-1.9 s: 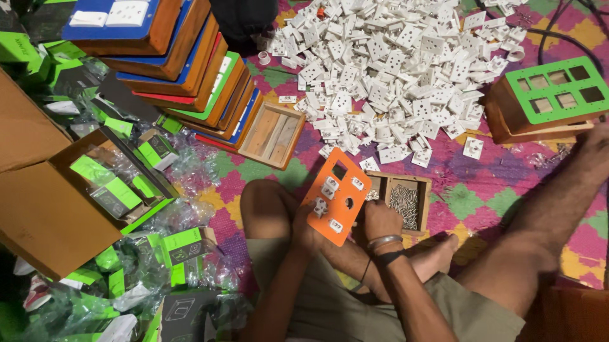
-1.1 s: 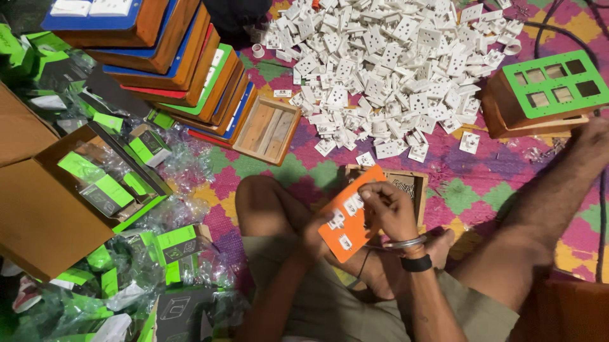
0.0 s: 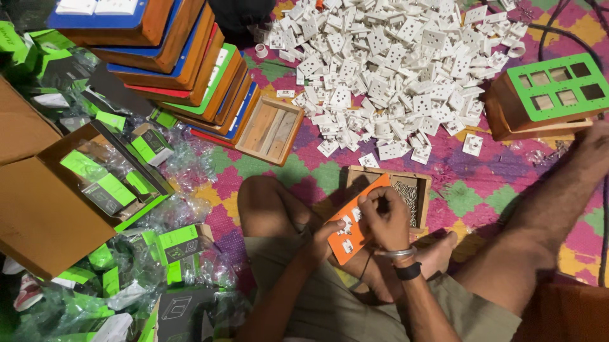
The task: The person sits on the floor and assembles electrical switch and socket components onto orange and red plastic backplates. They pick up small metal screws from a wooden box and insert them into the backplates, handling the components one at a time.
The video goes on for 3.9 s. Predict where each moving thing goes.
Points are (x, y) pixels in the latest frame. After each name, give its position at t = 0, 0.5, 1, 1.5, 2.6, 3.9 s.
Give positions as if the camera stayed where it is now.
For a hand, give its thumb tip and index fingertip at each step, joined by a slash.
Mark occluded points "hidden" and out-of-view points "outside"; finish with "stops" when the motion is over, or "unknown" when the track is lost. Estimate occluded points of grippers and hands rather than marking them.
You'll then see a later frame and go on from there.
orange plastic backplate: (357, 219) (355, 217) (357, 219) (359, 220) (322, 198) (339, 203)
left hand: (344, 218)/(362, 214) (345, 216)/(362, 213) (348, 218)/(366, 214) (347, 219)/(365, 218) (277, 191)/(295, 179) (300, 192)/(321, 182)
right hand: (365, 191)/(370, 194) (359, 195)/(367, 197) (366, 189)/(370, 193) (367, 189)/(380, 191) (380, 179)/(381, 179) (387, 186)/(388, 182)

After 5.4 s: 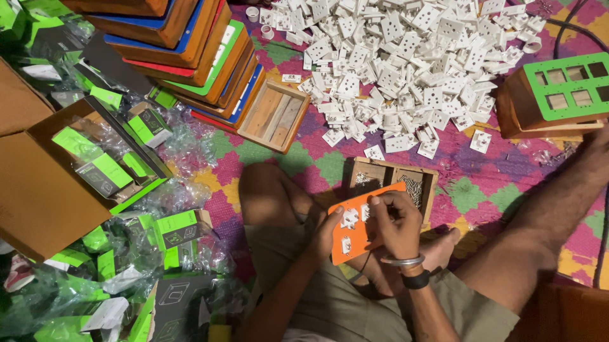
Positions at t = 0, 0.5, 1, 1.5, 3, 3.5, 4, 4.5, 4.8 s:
orange plastic backplate: (362, 223) (361, 220) (360, 221) (363, 225) (363, 227) (361, 226) (406, 190) (359, 133) (345, 116)
left hand: (340, 207)/(354, 211) (338, 205)/(347, 207) (343, 205)/(357, 214) (344, 205)/(356, 209) (342, 206)/(352, 211) (347, 208)/(354, 212) (397, 244)/(417, 208) (317, 107)/(341, 107) (299, 97)/(321, 90)
right hand: (375, 198)/(378, 200) (378, 202)/(381, 194) (371, 214)/(371, 204) (376, 203)/(374, 200) (378, 196)/(385, 197) (375, 197)/(387, 197) (449, 188)/(440, 202) (396, 160)/(383, 173) (436, 101)/(447, 108)

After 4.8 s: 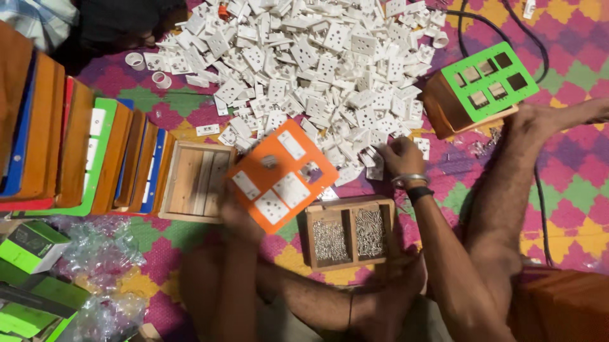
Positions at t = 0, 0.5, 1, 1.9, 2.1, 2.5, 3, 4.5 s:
orange plastic backplate: (282, 176) (314, 188) (309, 191) (317, 194) (320, 196) (322, 196) (320, 196) (330, 205)
white five-pin socket: hidden (357, 188) (340, 194) (346, 198) (350, 200) (352, 201) (350, 199) (357, 213)
left hand: (222, 172)/(246, 153) (268, 176)/(290, 167) (261, 182)/(285, 171) (269, 183)/(296, 172) (273, 185)/(299, 175) (276, 188)/(302, 179) (271, 190)/(299, 178) (284, 192)/(308, 184)
right hand: (371, 133)/(383, 136) (366, 183)/(362, 172) (388, 196)/(388, 193) (370, 227)/(371, 224) (364, 220)/(363, 214) (363, 216)/(360, 210) (357, 206)/(378, 203) (370, 211)/(365, 206)

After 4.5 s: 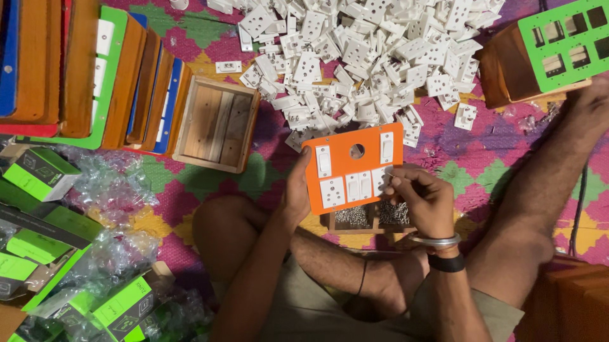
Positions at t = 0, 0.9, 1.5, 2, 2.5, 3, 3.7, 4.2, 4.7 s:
orange plastic backplate: (354, 168) (359, 171) (353, 170) (369, 182) (346, 211) (297, 166) (316, 164) (341, 181) (343, 183)
white five-pin socket: (383, 181) (387, 184) (385, 187) (397, 188) (349, 176) (282, 133) (308, 133) (348, 152) (352, 155)
left hand: (305, 148)/(331, 142) (307, 150)/(334, 144) (294, 142)/(326, 136) (368, 234)/(394, 205) (321, 215)/(334, 177) (261, 177)/(288, 154) (276, 169)/(300, 152) (308, 187)/(322, 151) (316, 192)/(331, 156)
right hand: (396, 180)/(392, 173) (390, 173)/(405, 164) (403, 188)/(407, 159) (421, 183)/(420, 152) (356, 153)/(349, 156) (352, 213)/(350, 192) (335, 229)/(336, 212) (378, 168)/(378, 163) (370, 164)/(369, 164)

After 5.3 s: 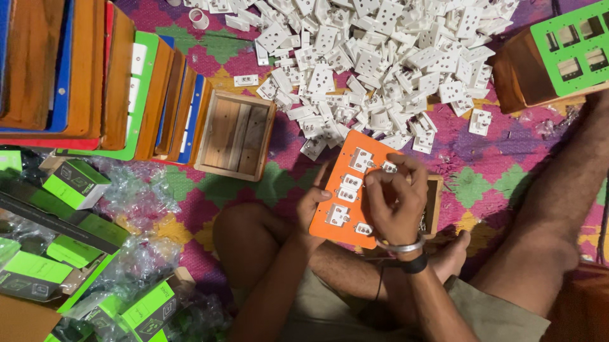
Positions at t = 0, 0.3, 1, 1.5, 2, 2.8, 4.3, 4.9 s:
orange plastic backplate: (358, 190) (357, 188) (338, 174) (330, 169) (358, 198) (360, 202) (365, 207) (407, 215)
white five-pin socket: (361, 160) (359, 158) (333, 145) (323, 140) (374, 172) (377, 178) (383, 183) (425, 214)
left hand: (325, 194)/(345, 158) (324, 192)/(343, 158) (300, 184)/(315, 154) (295, 177)/(310, 155) (337, 202)/(356, 167) (343, 208)/(363, 173) (346, 216)/(371, 177) (387, 257)/(406, 227)
right hand: (372, 179)/(376, 176) (374, 189)/(370, 173) (386, 201)/(385, 191) (352, 223)/(362, 219) (390, 174)/(388, 167) (385, 176)/(385, 168) (393, 169)/(406, 168) (423, 240)/(441, 167)

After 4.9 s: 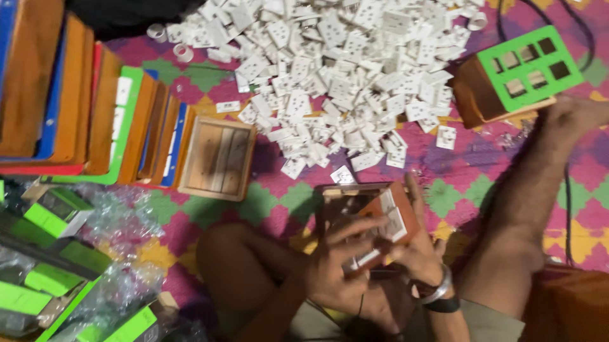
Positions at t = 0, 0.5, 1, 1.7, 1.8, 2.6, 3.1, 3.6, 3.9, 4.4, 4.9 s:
orange plastic backplate: (378, 226) (393, 245) (229, 148) (226, 146) (232, 144) (217, 158) stops
white five-pin socket: (394, 224) (402, 246) (238, 130) (235, 136) stops
red plastic backplate: hidden hidden hidden outside outside outside (412, 253) (399, 258) (385, 264) (365, 282) (382, 309)
varnished wooden switch box: hidden hidden hidden (608, 333) (608, 333) (589, 297) (384, 234) (382, 240) (357, 247) (331, 259) (360, 285)
left hand: (363, 268)/(378, 238) (382, 300)/(368, 202) (259, 160)/(201, 129) (251, 165)/(218, 145) (258, 165)/(231, 144) (373, 259)/(363, 213) (412, 320)/(404, 258) (395, 335)/(392, 296) (370, 319)/(367, 260) (330, 311)/(335, 241) (334, 339)/(342, 273)
right hand: (393, 249)/(409, 181) (409, 284)/(423, 199) (399, 232)/(411, 194) (385, 248)/(404, 222) (441, 277)/(473, 256) outside (396, 301)/(441, 215) (379, 306)/(408, 228) (367, 313)/(391, 235) (351, 332)/(342, 285) outside/(353, 322)

